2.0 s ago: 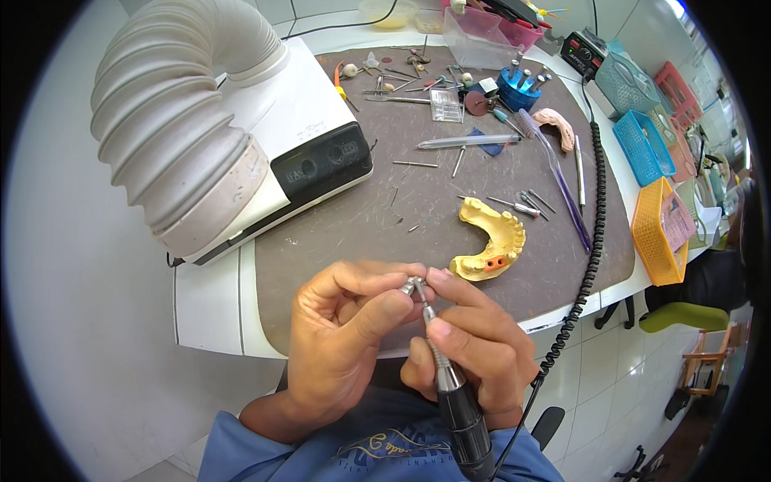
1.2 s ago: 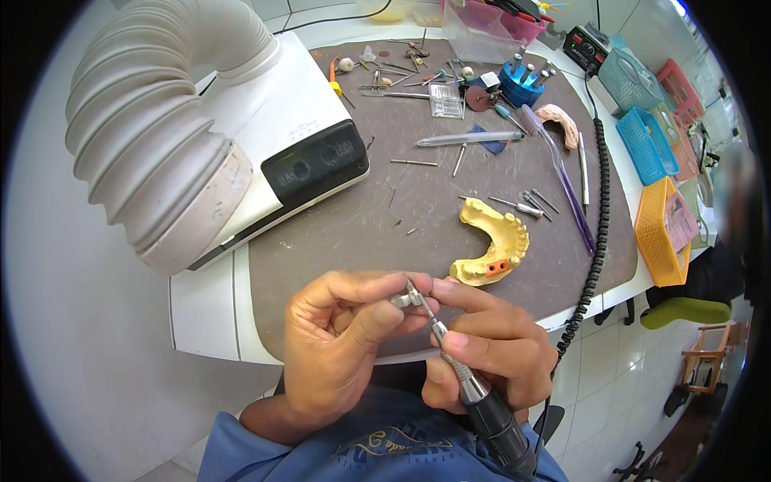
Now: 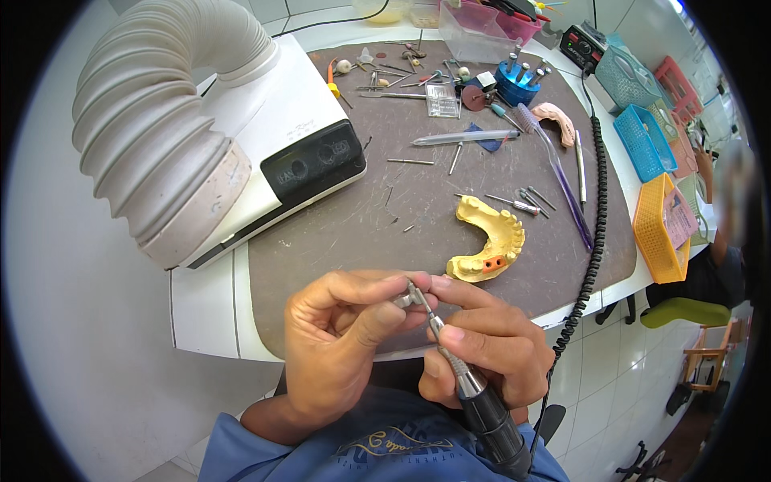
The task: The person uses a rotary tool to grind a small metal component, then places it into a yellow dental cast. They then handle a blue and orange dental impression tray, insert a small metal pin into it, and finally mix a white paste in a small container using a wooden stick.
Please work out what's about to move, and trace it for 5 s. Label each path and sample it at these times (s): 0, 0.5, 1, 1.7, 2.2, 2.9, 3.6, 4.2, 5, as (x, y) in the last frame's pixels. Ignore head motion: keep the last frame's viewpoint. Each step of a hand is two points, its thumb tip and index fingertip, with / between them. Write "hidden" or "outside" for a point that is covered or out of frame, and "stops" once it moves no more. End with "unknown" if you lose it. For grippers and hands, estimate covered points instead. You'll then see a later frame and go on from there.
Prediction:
left hand: (387, 312)/(394, 289) (385, 310)/(392, 290) (378, 309)/(386, 292) (378, 307)/(386, 287) (380, 312)/(384, 292) (382, 314)/(386, 294) (393, 315)/(374, 298) (395, 316)/(375, 305) (397, 316)/(377, 305)

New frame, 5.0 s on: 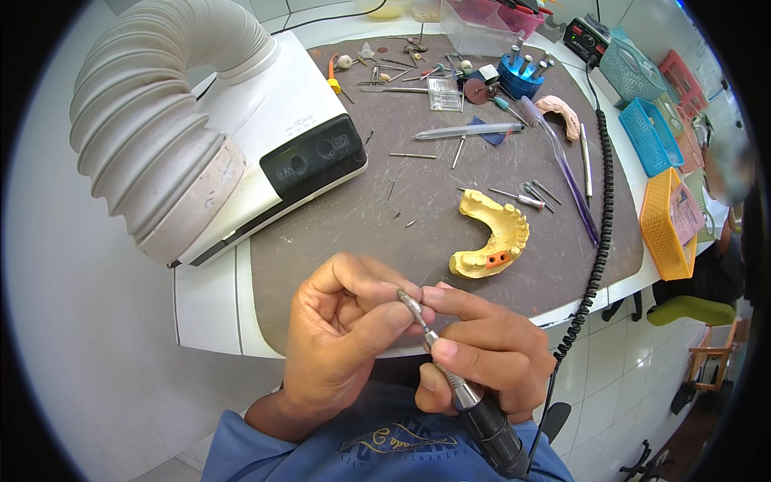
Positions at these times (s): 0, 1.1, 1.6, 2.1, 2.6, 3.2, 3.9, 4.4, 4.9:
black rotary handpiece: (477, 412) (620, 188) (607, 172) (606, 164) stops
small metal dental component: (408, 301) (369, 297) (396, 236) (414, 203) (386, 203) stops
yellow dental cast: (500, 234) (500, 234) (500, 234) (500, 234) (500, 234) (500, 234) (500, 234) (497, 234) (484, 241)
left hand: (397, 312)/(376, 302) (364, 298)/(354, 284) (379, 254)/(393, 232) (395, 214)/(416, 171) (366, 208)/(387, 173) (400, 259)/(424, 229) (406, 267)/(424, 245) (436, 307)/(484, 261) (429, 285)/(466, 256)
right hand: (399, 379)/(433, 335) (613, 215)/(628, 185) (606, 207)/(622, 186) (524, 213)/(519, 194) (436, 225)/(429, 218) (508, 262)/(506, 253) (521, 197)/(517, 184) (481, 177)/(477, 168) (511, 275)/(502, 251)

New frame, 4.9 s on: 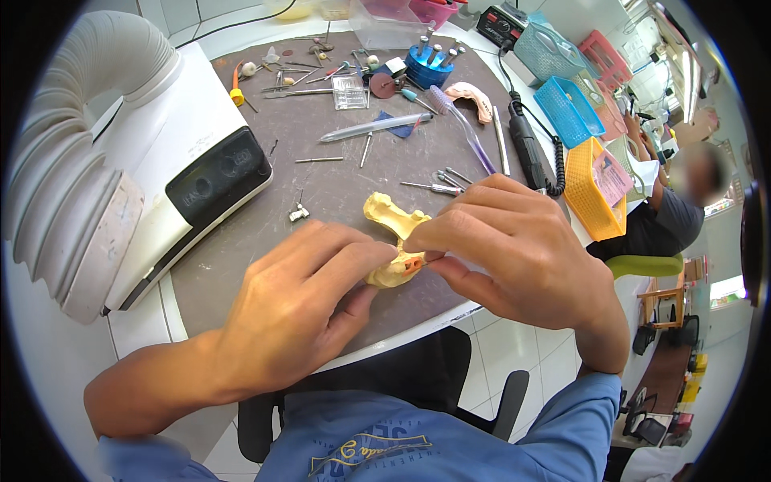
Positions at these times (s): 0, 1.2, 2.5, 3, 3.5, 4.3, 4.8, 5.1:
small silver screwdriver: (436, 188) (436, 188) (424, 264) (428, 258) (434, 261) (430, 263) (437, 259) (421, 267)
left hand: (355, 289)/(387, 255) (348, 297)/(384, 259) (362, 300)/(395, 269) (363, 298)/(389, 265) (368, 300)/(395, 267) stops
right hand: (437, 266)/(424, 245) (468, 206)/(470, 189) (463, 263)/(448, 259) (436, 282)/(452, 243) (440, 281)/(475, 251) (431, 288)/(461, 250) (435, 294)/(460, 245) (439, 286)/(453, 246)

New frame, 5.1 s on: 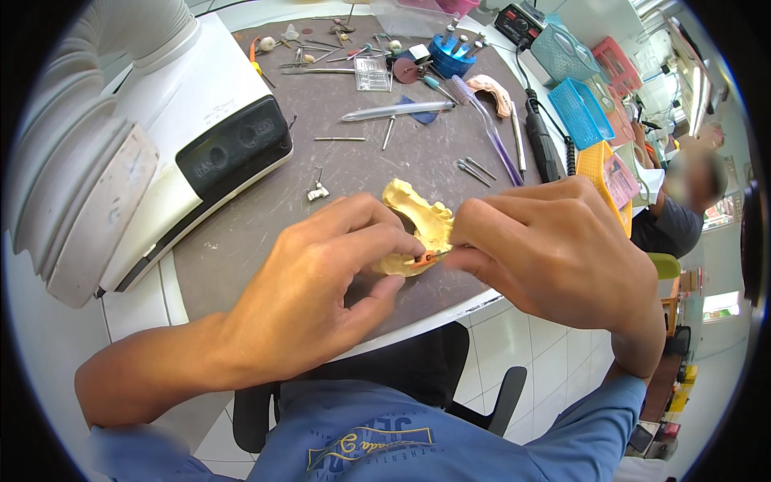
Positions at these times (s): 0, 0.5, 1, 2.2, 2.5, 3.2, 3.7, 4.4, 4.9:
yellow dental cast: (426, 225) (428, 225) hidden (425, 224) (424, 224) (397, 226) (399, 238) (401, 230) (401, 228)
small silver screwdriver: (443, 254) (464, 253) (455, 252) (437, 255) hidden hidden hidden hidden hidden
right hand: (458, 275)/(475, 234) (465, 281)/(480, 237) (471, 273)/(475, 235) (470, 270)/(462, 248) (462, 272)/(467, 251) (431, 268)/(473, 228) (451, 255)/(467, 225) (454, 260)/(465, 222) (433, 254)/(464, 226)

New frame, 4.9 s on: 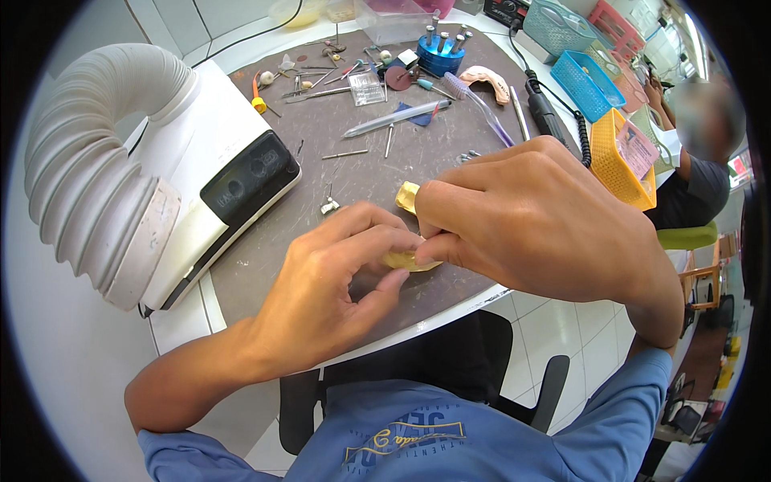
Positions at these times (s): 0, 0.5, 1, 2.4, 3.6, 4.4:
yellow dental cast: (413, 229) (413, 230) (420, 229) (432, 233) (613, 156) (617, 161)
left hand: (393, 281)/(408, 258) (392, 280)/(414, 254) (394, 277)/(413, 255) (315, 229)/(338, 200) (295, 222)/(314, 208) (503, 210)/(479, 174)
right hand: (440, 250)/(463, 220) (443, 259)/(465, 223) (448, 253)/(470, 225) (448, 152)/(455, 137) (619, 170)/(629, 161) (559, 217)/(564, 195)

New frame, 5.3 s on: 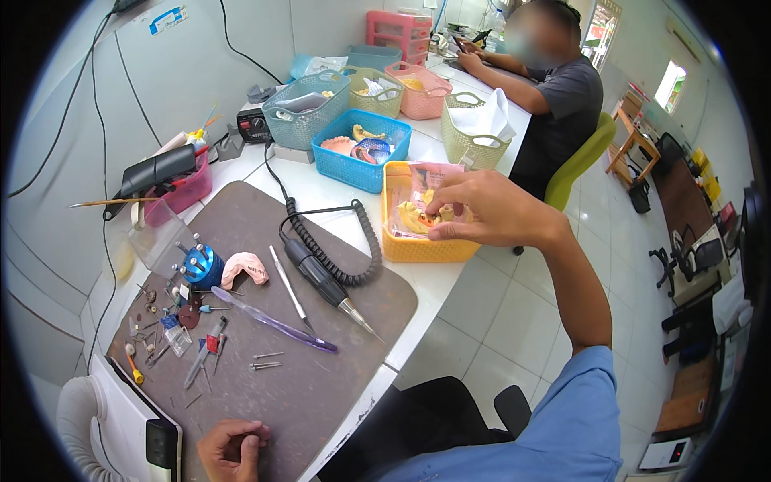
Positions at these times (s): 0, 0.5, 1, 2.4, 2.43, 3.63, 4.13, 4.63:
yellow dental cast: (418, 216) (425, 214) (425, 171) (448, 179) stops
orange plastic basket: (429, 217) (426, 211) (431, 177) stops
pale green woven basket: (476, 135) (476, 135) (476, 135) (457, 261) (452, 268) (422, 258) stops
folded white paper: (485, 118) (485, 118) (485, 118) (463, 211) (457, 220) (354, 139) (296, 170) (267, 140)
left hand: (253, 436)/(256, 422) (257, 436)/(259, 423) (257, 436)/(260, 422) (258, 431)/(263, 420) (257, 432)/(263, 422) (222, 134)/(275, 135) (245, 161)/(260, 158) (222, 147)/(221, 138)
right hand: (437, 233)/(443, 217) (437, 254)/(445, 221) (433, 203)/(442, 175) (525, 277)/(537, 254) (520, 285)/(533, 262) (471, 91)/(469, 69) (405, 191)/(394, 156) (438, 247)/(415, 219)

